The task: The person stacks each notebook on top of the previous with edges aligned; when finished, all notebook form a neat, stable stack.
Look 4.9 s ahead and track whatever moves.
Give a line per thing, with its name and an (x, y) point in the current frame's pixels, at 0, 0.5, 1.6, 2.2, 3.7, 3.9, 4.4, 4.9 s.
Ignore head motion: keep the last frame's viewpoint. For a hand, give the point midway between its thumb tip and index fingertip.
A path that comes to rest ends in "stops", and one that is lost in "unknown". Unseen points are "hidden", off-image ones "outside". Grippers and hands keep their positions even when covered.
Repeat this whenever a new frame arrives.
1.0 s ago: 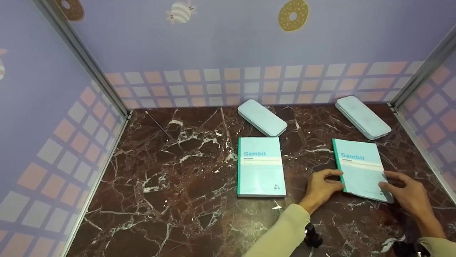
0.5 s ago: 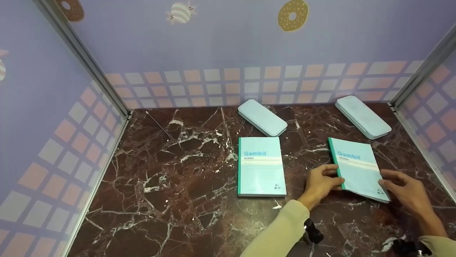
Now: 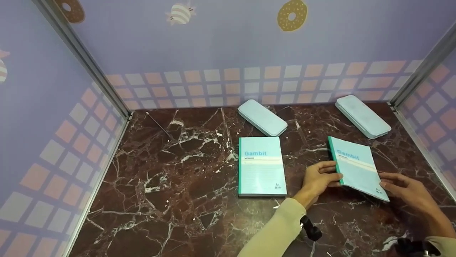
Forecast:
light blue Gambit notebook: (357, 168) (355, 165) (330, 152) (309, 150) (267, 155) (265, 156) (263, 159) (262, 161)
left hand: (337, 166) (333, 167) (306, 158) (283, 157) (243, 165) (241, 167) (239, 170) (238, 172)
right hand: (375, 175) (374, 169) (351, 156) (330, 154) (284, 158) (281, 159) (278, 162) (278, 164)

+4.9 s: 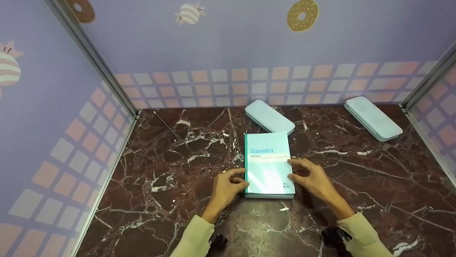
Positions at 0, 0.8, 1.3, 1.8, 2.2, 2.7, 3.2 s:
left hand: (245, 173) (246, 175) (246, 175) (246, 176) (246, 178) (246, 184) (245, 184)
right hand: (285, 166) (285, 169) (285, 170) (285, 172) (285, 175) (287, 184) (287, 184)

